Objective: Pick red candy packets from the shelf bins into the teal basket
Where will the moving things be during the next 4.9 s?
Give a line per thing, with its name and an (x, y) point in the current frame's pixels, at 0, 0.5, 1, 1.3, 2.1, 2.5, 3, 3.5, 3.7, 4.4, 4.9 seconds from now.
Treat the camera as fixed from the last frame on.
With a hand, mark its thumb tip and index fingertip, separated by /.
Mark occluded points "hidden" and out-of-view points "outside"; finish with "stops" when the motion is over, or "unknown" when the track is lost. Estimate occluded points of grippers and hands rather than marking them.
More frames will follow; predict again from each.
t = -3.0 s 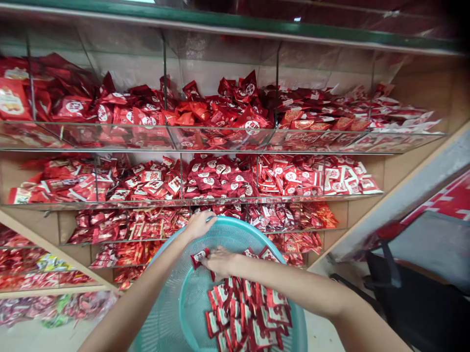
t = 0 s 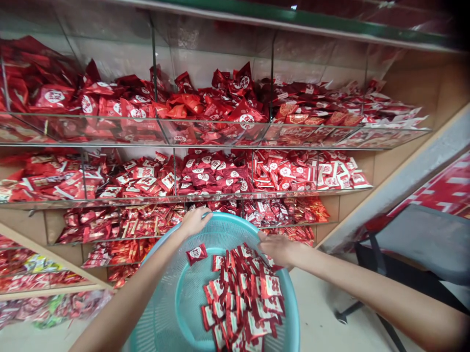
red and white candy packet: (269, 259) (266, 258) (262, 244) (271, 238) (248, 250) hidden hidden hidden hidden hidden hidden
red and white candy packet: (208, 317) (208, 317) (208, 317) (208, 317) (208, 317) (208, 317) (208, 318) (208, 320) (205, 316) (236, 231) (250, 237)
right hand: (281, 262)/(270, 261) (273, 262)/(255, 255) (267, 261)/(248, 242) (258, 222)/(255, 236) (246, 246)/(253, 241) (232, 255)/(234, 248) (203, 327)/(205, 329) (207, 313)/(209, 318) (206, 307)/(203, 316) (240, 222)/(237, 223) (260, 232)/(259, 233)

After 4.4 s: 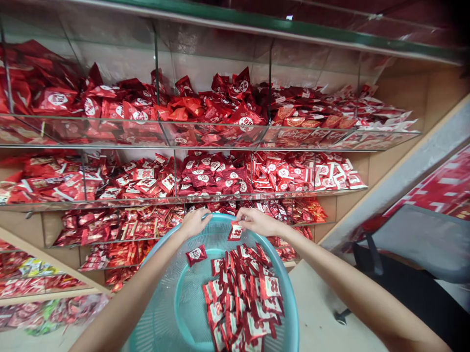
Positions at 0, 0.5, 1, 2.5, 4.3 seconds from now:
red and white candy packet: (236, 232) (250, 238) (251, 241) hidden hidden
right hand: (240, 222)/(237, 223) (260, 232)/(258, 234) (261, 239)/(260, 239) (203, 218)/(202, 218) (216, 253)/(206, 244)

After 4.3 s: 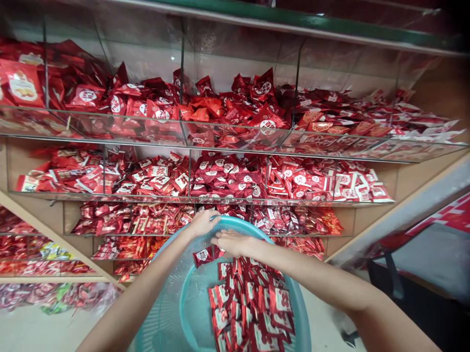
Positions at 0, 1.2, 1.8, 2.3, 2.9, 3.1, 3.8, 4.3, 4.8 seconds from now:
dark red candy packet with round white logo: hidden hidden hidden (227, 213) (227, 237) (225, 240) (221, 245) (216, 248) (214, 243)
right hand: (224, 256)/(214, 246) (249, 182)/(243, 176) (249, 182)/(238, 168) (232, 208)/(223, 211) (226, 236)/(222, 233) (227, 244)/(220, 235) (223, 249)/(219, 240) (220, 251)/(218, 246) (220, 237)/(216, 235)

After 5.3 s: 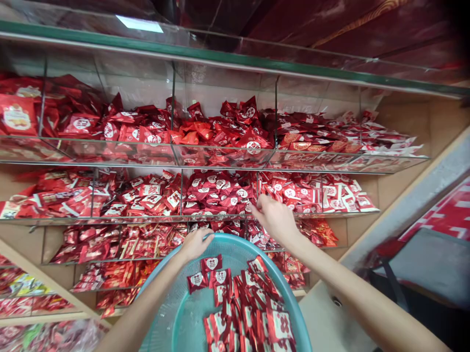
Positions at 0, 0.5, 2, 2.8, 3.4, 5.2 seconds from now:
teal plastic basket: (222, 315) (219, 309) (214, 295) (218, 292) (221, 311) (220, 328)
dark red candy packet with round white logo: hidden (251, 203) (218, 273) stops
dark red candy packet with round white logo: hidden hidden hidden (234, 201) (236, 198) (202, 298)
right hand: (251, 207)/(257, 208) (255, 202)/(258, 205) (231, 260)/(224, 254) (231, 204)/(232, 193) (234, 205)/(236, 195) (224, 261)/(215, 253)

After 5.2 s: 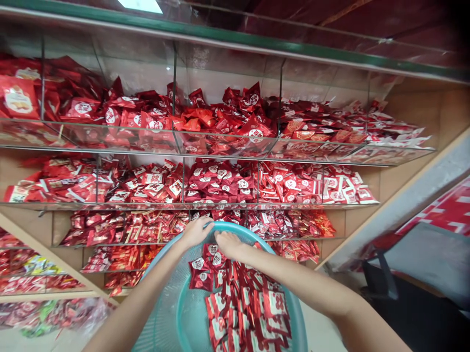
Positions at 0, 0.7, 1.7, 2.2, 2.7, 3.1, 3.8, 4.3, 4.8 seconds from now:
teal plastic basket: (219, 305) (221, 303) (218, 295) (220, 297) (220, 300) (220, 304) stops
dark red candy packet with round white logo: hidden hidden hidden hidden (247, 184) (228, 208) (215, 244) (210, 250) hidden
right hand: (224, 247)/(215, 240) (220, 249)/(214, 247) (226, 200)/(227, 203) (246, 180)/(245, 180) (251, 183)/(250, 180) (234, 216)/(233, 203) (220, 246)/(219, 235) (214, 242)/(207, 246) (193, 258)/(194, 259)

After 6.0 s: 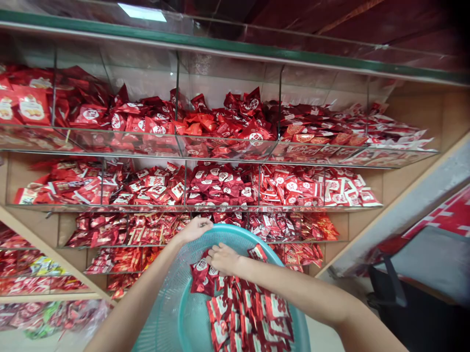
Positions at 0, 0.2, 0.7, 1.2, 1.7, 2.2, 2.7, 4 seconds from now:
right hand: (217, 271)/(211, 261) (218, 274)/(210, 261) (221, 270)/(212, 259) (221, 268)/(214, 257) (212, 272)/(209, 252) (203, 276)/(195, 264) (206, 274)/(204, 260) (211, 237)/(212, 235)

